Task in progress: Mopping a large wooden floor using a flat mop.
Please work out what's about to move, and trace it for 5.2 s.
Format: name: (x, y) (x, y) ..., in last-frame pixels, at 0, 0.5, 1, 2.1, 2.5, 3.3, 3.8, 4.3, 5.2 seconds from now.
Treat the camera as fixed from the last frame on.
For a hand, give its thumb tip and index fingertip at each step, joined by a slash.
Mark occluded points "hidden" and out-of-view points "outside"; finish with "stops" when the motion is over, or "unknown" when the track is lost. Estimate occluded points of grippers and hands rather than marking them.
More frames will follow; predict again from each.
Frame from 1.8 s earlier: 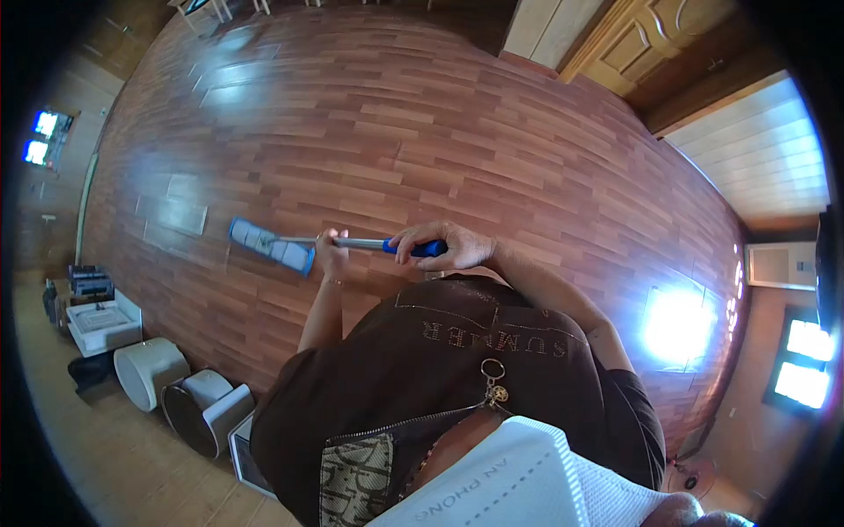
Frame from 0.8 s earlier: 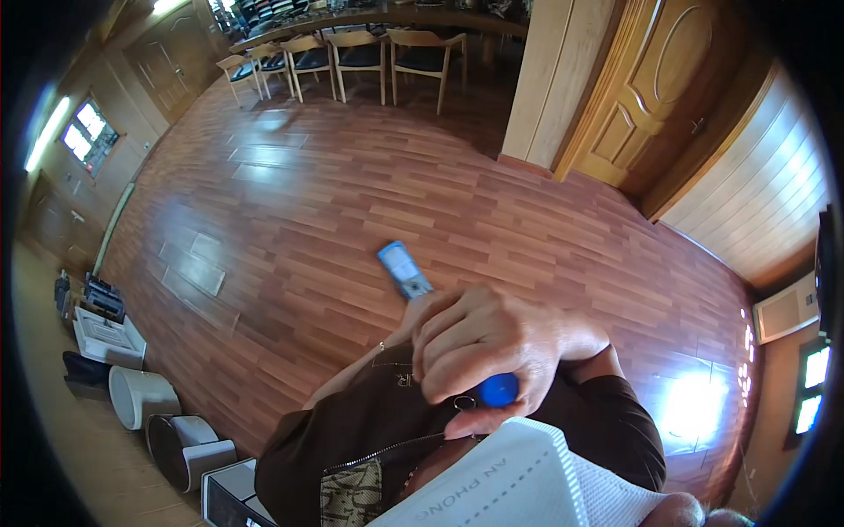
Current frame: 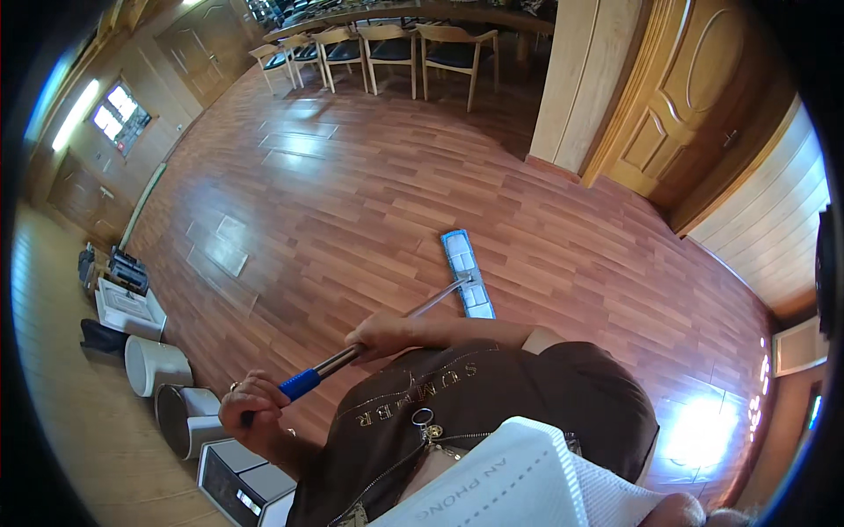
blue flat mop with metal handle: (467, 278) (513, 235) (580, 226) (568, 387) (532, 366) (460, 433) (583, 413) (646, 413) (620, 506)
left hand: (275, 413)/(265, 402) (401, 325)/(393, 324) (525, 321)/(525, 311) (433, 398)/(428, 399) (393, 465)/(389, 461) outside outside (600, 487)/(605, 480) outside
right hand: (356, 367)/(364, 351) (429, 293)/(428, 288) (520, 273)/(525, 270) (500, 374)/(500, 355) (459, 371)/(451, 362) (413, 447)/(400, 439) (521, 403)/(513, 399) (602, 400)/(601, 398) (599, 467)/(599, 464)

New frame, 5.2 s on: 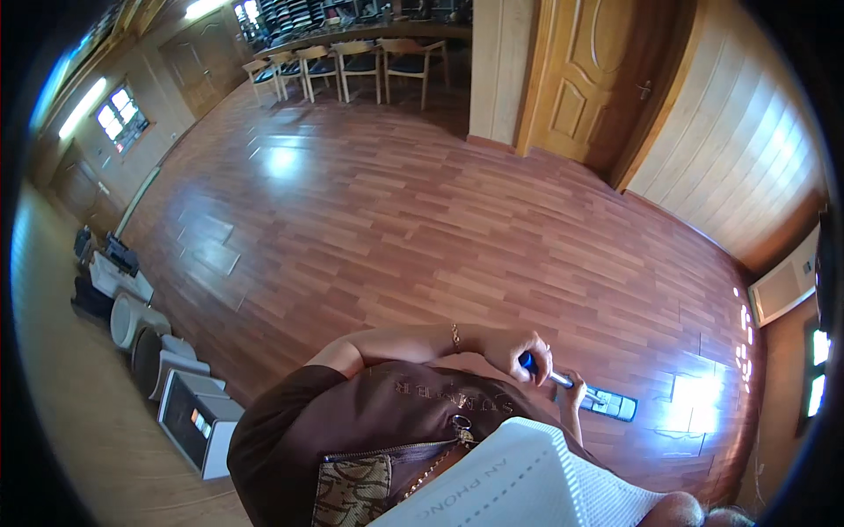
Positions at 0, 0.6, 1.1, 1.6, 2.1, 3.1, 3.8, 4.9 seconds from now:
blue flat mop with metal handle: (589, 398) (499, 371) (364, 365) (334, 404) (485, 397) (640, 503) outside (566, 462)
left hand: (526, 382)/(534, 384) (426, 447)/(430, 441) (374, 499)/(364, 485) outside/(325, 521) outside (586, 480)/(590, 482) (600, 486)/(604, 488) unknown
right hand: (563, 380)/(561, 375) (470, 372)/(470, 365) (379, 388)/(371, 385) (350, 422)/(343, 418) (393, 428)/(386, 424) (579, 467)/(580, 465) (553, 497)/(557, 492) (463, 467)/(453, 452)

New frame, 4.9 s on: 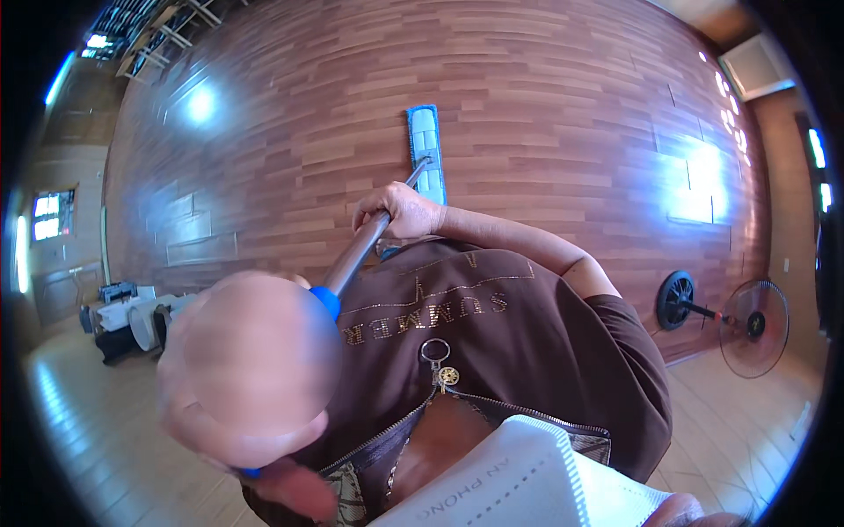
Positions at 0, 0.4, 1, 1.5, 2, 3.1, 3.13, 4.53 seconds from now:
blue flat mop with metal handle: (426, 159) (378, 187) (362, 203) (315, 243) (301, 309) (329, 414) (329, 415) (281, 337)
left hand: (345, 499)/(316, 415) (512, 230)/(499, 206) (516, 228)/(503, 221) (471, 208)/(456, 214) (410, 216)/(407, 229) (365, 327)/(370, 337) (364, 327)/(368, 337) (357, 244)/(357, 267)
right hand: (380, 235)/(362, 223) (511, 177)/(503, 130) (638, 461)/(645, 410) (568, 419)/(572, 369) (529, 331)/(510, 280) (403, 350)/(399, 342) (400, 350)/(397, 343) (398, 327)/(393, 314)

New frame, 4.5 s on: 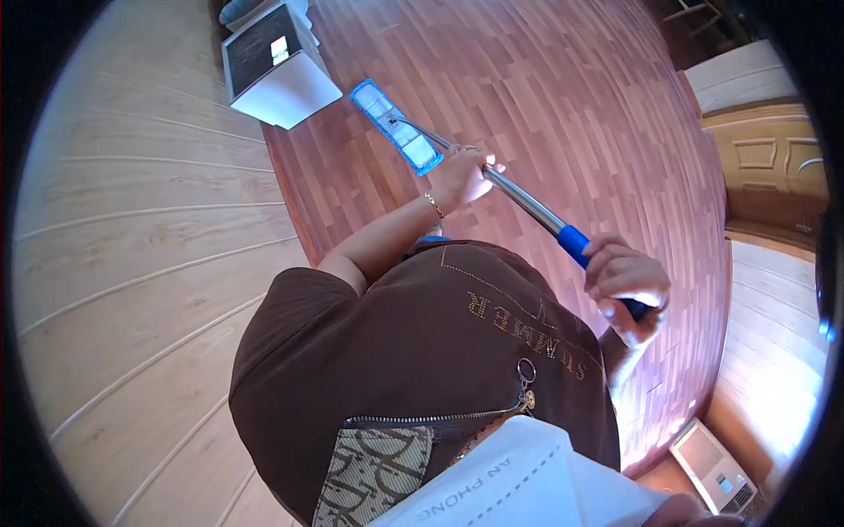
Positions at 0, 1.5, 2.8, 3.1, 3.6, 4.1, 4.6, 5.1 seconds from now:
blue flat mop with metal handle: (396, 124) (572, 200) (418, 21) (410, 17) outside outside (608, 18) (649, 108)
left hand: (498, 166)/(477, 173) (542, 299)/(544, 300) (466, 84)/(454, 85) (453, 77)/(441, 79) (446, 42)/(436, 43) (500, 36)/(487, 31) (574, 115)/(573, 110) (565, 198)/(580, 199)
right hand: (596, 309)/(598, 296) (470, 375)/(529, 373) (543, 118)/(549, 108) (532, 98)/(528, 87) (512, 27)/(506, 17) (565, 16)/(560, 2) (641, 94)/(653, 91) (592, 136)/(626, 122)

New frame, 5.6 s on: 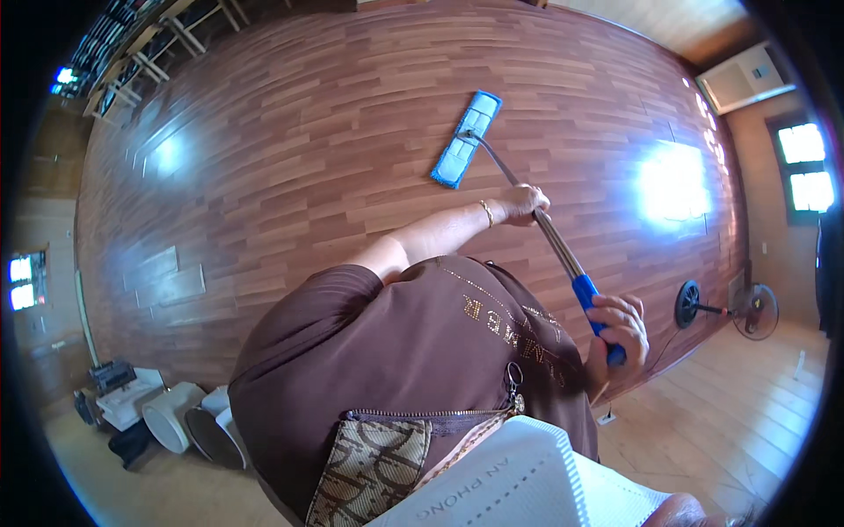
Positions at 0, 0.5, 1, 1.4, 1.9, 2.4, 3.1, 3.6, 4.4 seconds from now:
blue flat mop with metal handle: (467, 137) (324, 155) (240, 256) (246, 331) (261, 323) (320, 233) (416, 204) (440, 175) (561, 201)
left hand: (546, 221)/(538, 215) (425, 179)/(408, 181) (334, 230)/(321, 237) (321, 276)/(315, 288) (342, 253)/(336, 269) (438, 205)/(421, 216) (298, 320)/(298, 298) (182, 338)/(174, 310) (405, 208)/(412, 199)
right hand: (593, 329)/(610, 334) (465, 266)/(469, 260) (388, 284)/(385, 273) (381, 302)/(377, 292) (399, 280)/(393, 269) (464, 392)/(460, 381) (326, 316)/(322, 281) (323, 252)/(329, 241) (485, 204)/(487, 200)

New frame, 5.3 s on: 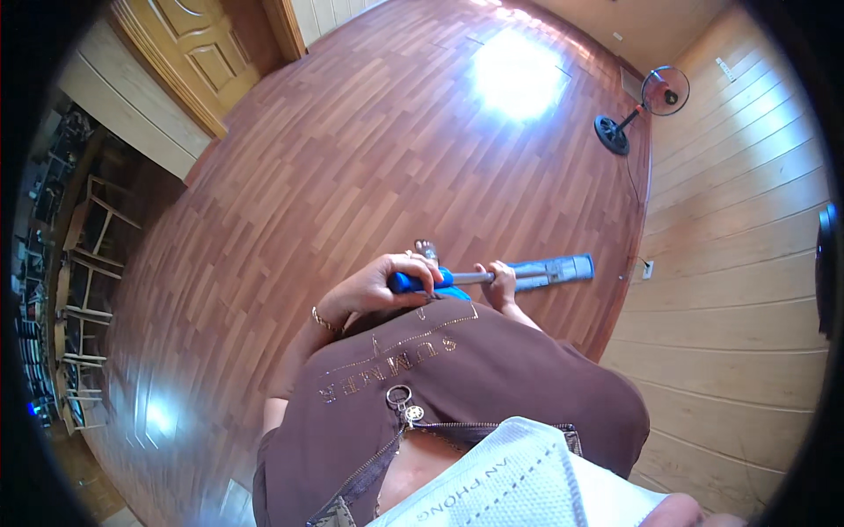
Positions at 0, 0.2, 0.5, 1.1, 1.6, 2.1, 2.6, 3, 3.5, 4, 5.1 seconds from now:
blue flat mop with metal handle: (543, 274) (548, 273) (556, 233) (474, 134) (341, 181) (295, 345) (298, 345) (292, 270) (283, 161) (343, 103) (417, 78)
left hand: (427, 306)/(429, 296) (426, 293)/(430, 281) (438, 244)/(439, 230) (433, 214)/(427, 199) (375, 310)/(356, 305) (457, 480)/(418, 493) (505, 476)/(470, 489) (482, 407)/(443, 412) (346, 307)/(313, 297) (312, 191)/(305, 171) (330, 109)/(328, 101)
right hand: (476, 267)/(489, 277) (475, 265)/(489, 275) (477, 233)/(489, 242) (440, 190)/(440, 186) (342, 258)/(342, 251) (354, 409)/(349, 408) (374, 414)/(372, 418) (358, 363)/(354, 364) (308, 265)/(305, 263) (343, 170)/(346, 166) (392, 136)/(397, 133)

